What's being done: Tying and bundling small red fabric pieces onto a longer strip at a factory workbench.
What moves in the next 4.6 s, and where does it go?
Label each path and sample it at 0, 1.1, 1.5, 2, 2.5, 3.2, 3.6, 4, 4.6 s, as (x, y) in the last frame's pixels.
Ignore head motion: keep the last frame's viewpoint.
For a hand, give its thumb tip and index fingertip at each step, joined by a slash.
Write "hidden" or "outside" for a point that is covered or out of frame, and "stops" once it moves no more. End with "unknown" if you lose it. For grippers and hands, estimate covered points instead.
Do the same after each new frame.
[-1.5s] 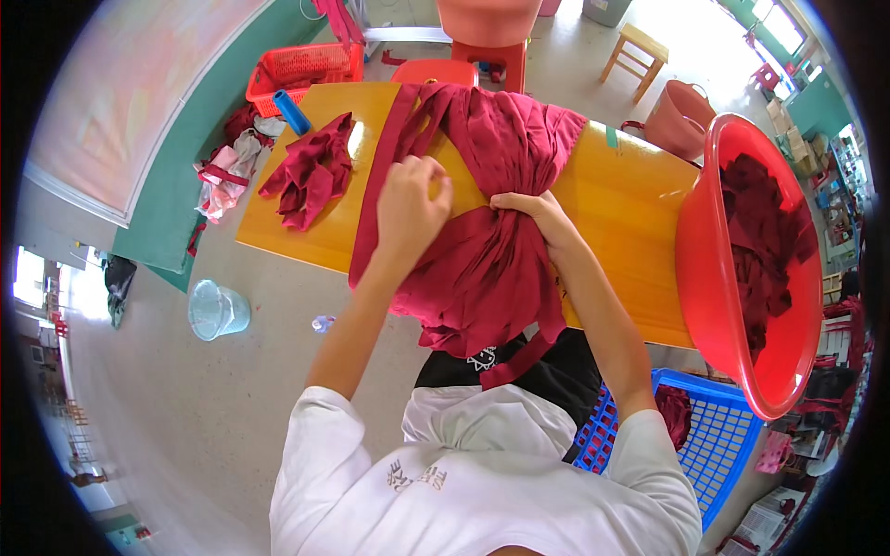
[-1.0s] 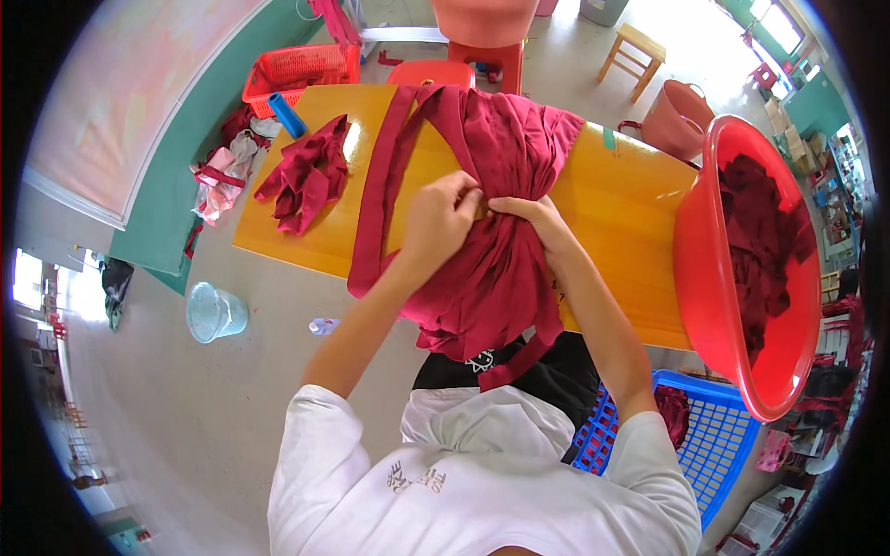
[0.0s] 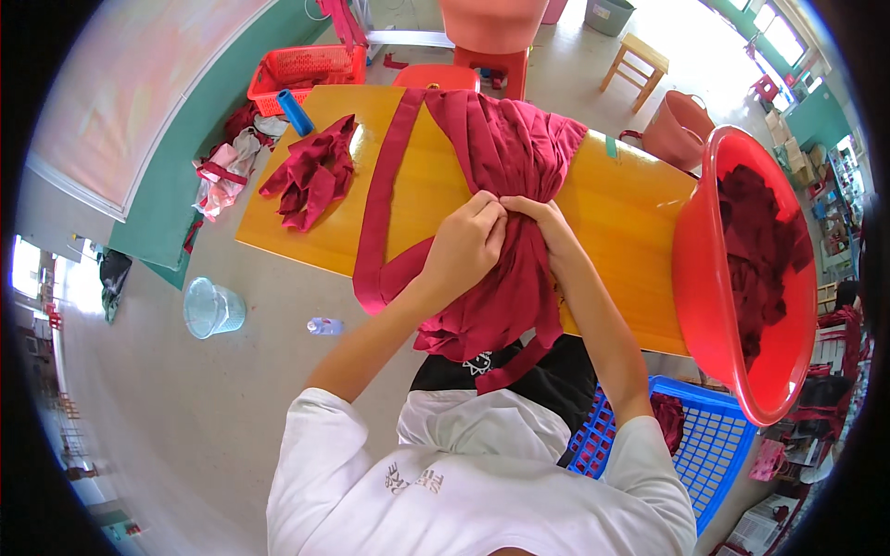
large bundle of red fabric strips: (509, 220) (465, 218) (442, 229) (436, 239) (440, 219) (475, 202) stops
red fabric strip gathered into a small bunch: hidden hidden hidden hidden hidden hidden hidden (758, 272) (663, 344)
left hand: (506, 220)/(500, 217) (469, 247)/(444, 225) (427, 293)/(409, 232) (426, 286)/(405, 230) (421, 284)/(400, 227) (438, 307)/(393, 263) (417, 304)/(369, 266) (631, 462)/(663, 346) (280, 236)/(290, 226)
right hand: (505, 206)/(502, 191) (455, 210)/(451, 214) (415, 236)/(411, 233) (442, 347)/(441, 332) (406, 361)/(415, 356) (755, 283)/(756, 262) (747, 224)/(743, 227) (778, 304)/(787, 309) (812, 339)/(823, 306)

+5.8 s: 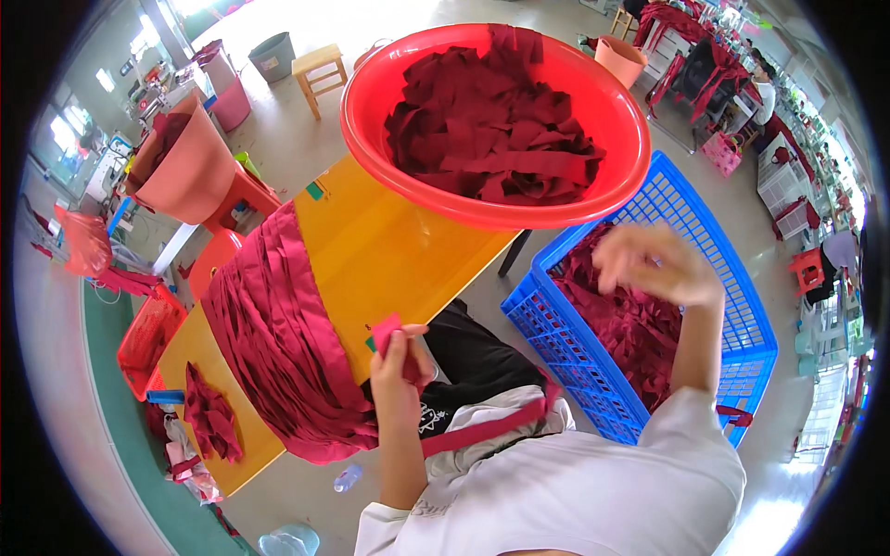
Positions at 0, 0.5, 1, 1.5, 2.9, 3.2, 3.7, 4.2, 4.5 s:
red fabric strip gathered into a small bunch: (487, 428) (490, 402) (470, 417) (459, 421) (503, 395) (493, 397) (464, 404) (487, 384) (481, 379)
long red fabric strip: hidden hidden (440, 374) (490, 303) (518, 338) (642, 379) (557, 345) hidden hidden
left hand: (394, 331)/(422, 329) (407, 395)/(422, 386) (382, 372)/(392, 342) (371, 372)/(391, 334) (287, 390)/(305, 413) (229, 433)/(250, 452) (276, 383)/(298, 404) (325, 324)/(346, 345) (321, 331)/(344, 350)
right hand: (617, 278)/(604, 265) (490, 177)/(489, 172) (459, 355)/(441, 350) (414, 372)/(422, 374) (525, 334)/(524, 325) (743, 306)/(730, 304) (574, 405)/(570, 397) (546, 150)/(528, 136) (470, 161)/(454, 158)

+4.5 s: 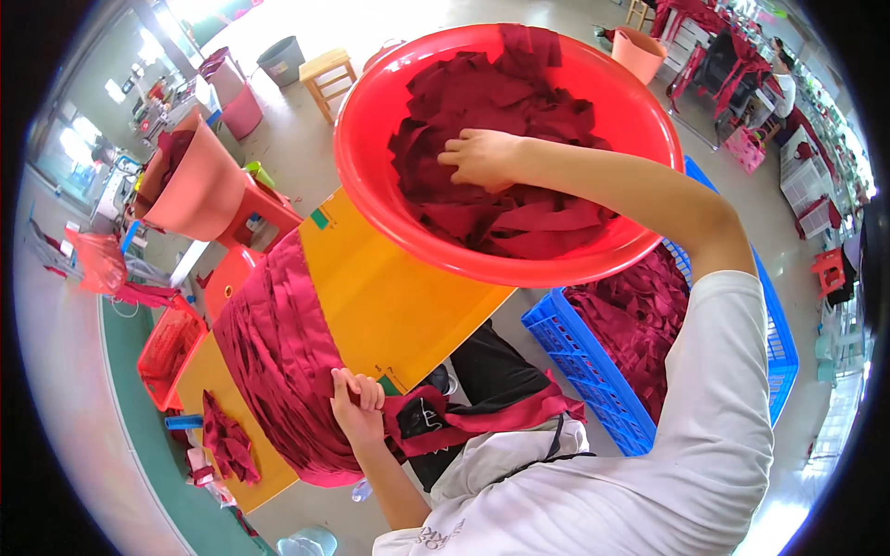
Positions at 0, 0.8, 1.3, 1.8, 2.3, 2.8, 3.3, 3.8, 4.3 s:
red fabric strip gathered into a small bunch: (494, 420) (475, 448) (463, 470) (456, 464) (455, 458) (472, 439) (489, 432) (483, 434) (461, 456)
long red fabric strip: hidden (610, 75) (479, 372) (497, 381) (538, 363) (658, 359) hidden hidden hidden
left hand: (330, 371)/(354, 391) (337, 366)/(362, 382) (378, 401)/(407, 380) (390, 402)/(417, 378) (338, 414)/(359, 438) (294, 396)/(310, 421) (314, 373)/(332, 392) (314, 376)/(334, 392) (321, 392)/(350, 405)
right hand: (483, 183)/(466, 180) (598, 63)/(556, 35) (394, 423)/(397, 422) (413, 415)/(415, 414) (475, 425)/(477, 408) (613, 478)/(617, 477) (637, 201)/(623, 199) (530, 153)/(529, 140) (501, 547)/(499, 543)

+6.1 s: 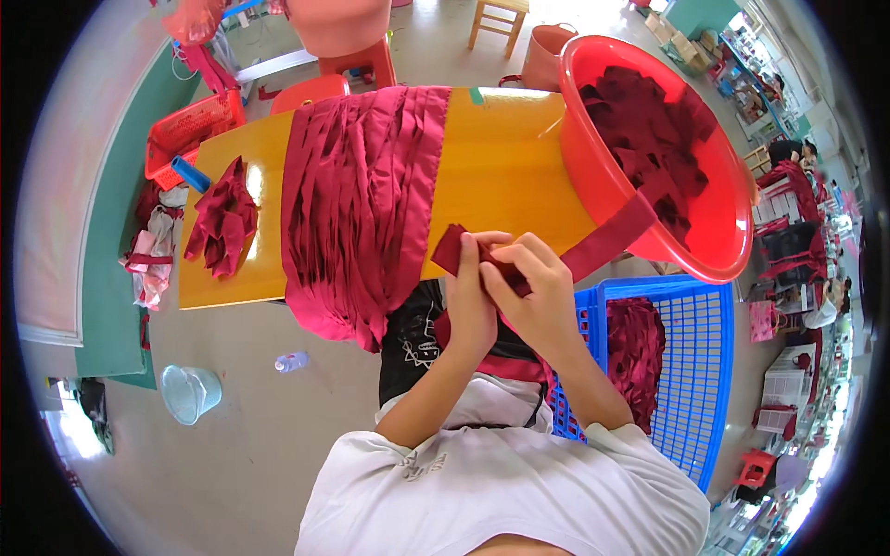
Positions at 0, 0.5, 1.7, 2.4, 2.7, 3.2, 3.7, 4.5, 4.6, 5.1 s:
red fabric strip gathered into a small bunch: (503, 367) (509, 366) (491, 363) (512, 353) (513, 351) (505, 349) (498, 347) (512, 350) (512, 352) (504, 348)
long red fabric strip: hidden hidden hidden hidden hidden (742, 143) (713, 199) (665, 268) (650, 267) (650, 267)
left hand: (459, 237)/(499, 235) (474, 231)/(498, 226) (370, 181)/(369, 208) (388, 187)/(390, 215) (386, 188)/(391, 215) (390, 188)/(395, 215) stops
right hand: (491, 268)/(504, 256) (511, 288)/(518, 274) (593, 534)/(593, 536) (694, 235)/(683, 219) (698, 232)/(695, 227) unknown

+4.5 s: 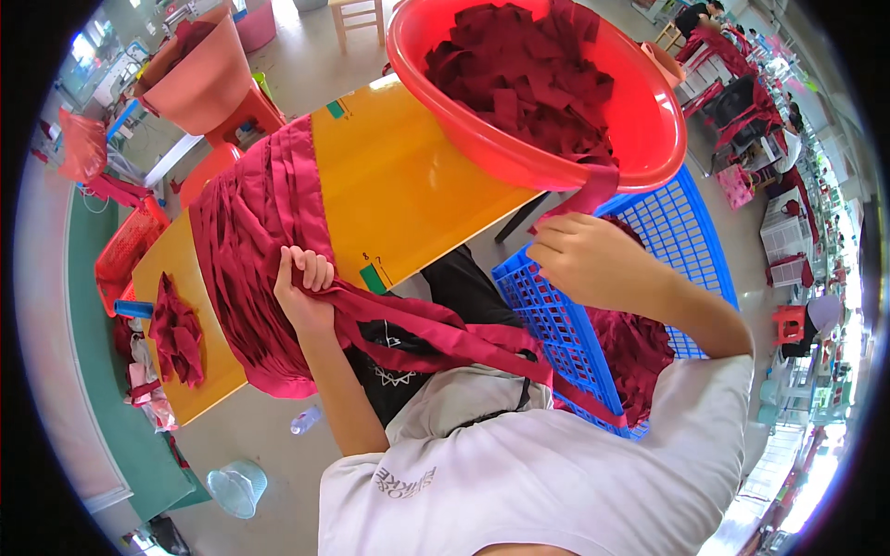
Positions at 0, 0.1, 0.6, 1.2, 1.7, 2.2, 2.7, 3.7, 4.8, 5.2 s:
red fabric strip gathered into a small bunch: (466, 343) (466, 345) (453, 346) (459, 346) (445, 349) (445, 363) (447, 371) (434, 373) (419, 358) (415, 368)
long red fabric strip: (587, 197) (576, 199) (580, 196) (560, 150) (425, 56) (348, 316) (470, 293) (459, 261) (412, 242) (404, 224)
left hand: (283, 248)/(298, 268) (283, 248)/(299, 269) (287, 248)/(303, 268) (287, 248)/(304, 267) (301, 249)/(318, 265) (345, 289)/(364, 281) (340, 273)/(363, 278) (343, 282)/(361, 270) (211, 350)/(219, 334) (191, 394)/(193, 369)
right hand: (562, 268)/(555, 255) (551, 257)/(547, 243) (532, 228)/(529, 219) (615, 97)/(604, 94) (463, 178)/(422, 156) (362, 305)/(340, 299) (400, 354)/(405, 342) (402, 320)/(375, 312) (569, 159)/(530, 115) (565, 151)/(522, 136)

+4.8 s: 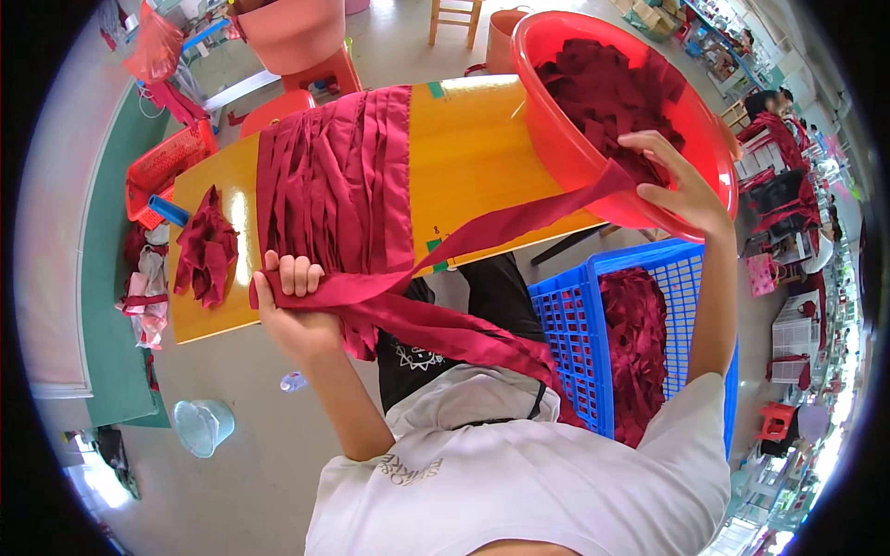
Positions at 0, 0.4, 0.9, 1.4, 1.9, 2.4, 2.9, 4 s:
red fabric strip gathered into a small bunch: (466, 338) (448, 351) (436, 363) (440, 370) (403, 369) (456, 363) (441, 369) (507, 290)
long red fabric strip: (508, 222) (499, 207) (454, 211) (495, 173) (588, 337) (535, 319) (543, 300) hidden
left hand: (252, 271)/(270, 255) (208, 311)/(218, 287) (207, 340)/(212, 340) (213, 360)/(217, 364) (194, 337)/(201, 349) (182, 336)/(186, 348) (201, 330)/(209, 348) (477, 25)/(496, 147)
right hand: (646, 196)/(624, 149) (641, 189)/(608, 165) (611, 172)/(577, 141) (646, 111)/(650, 108) (546, 383)/(555, 384) (589, 329)/(605, 315) (596, 289)/(585, 295) (475, 341)/(463, 319)

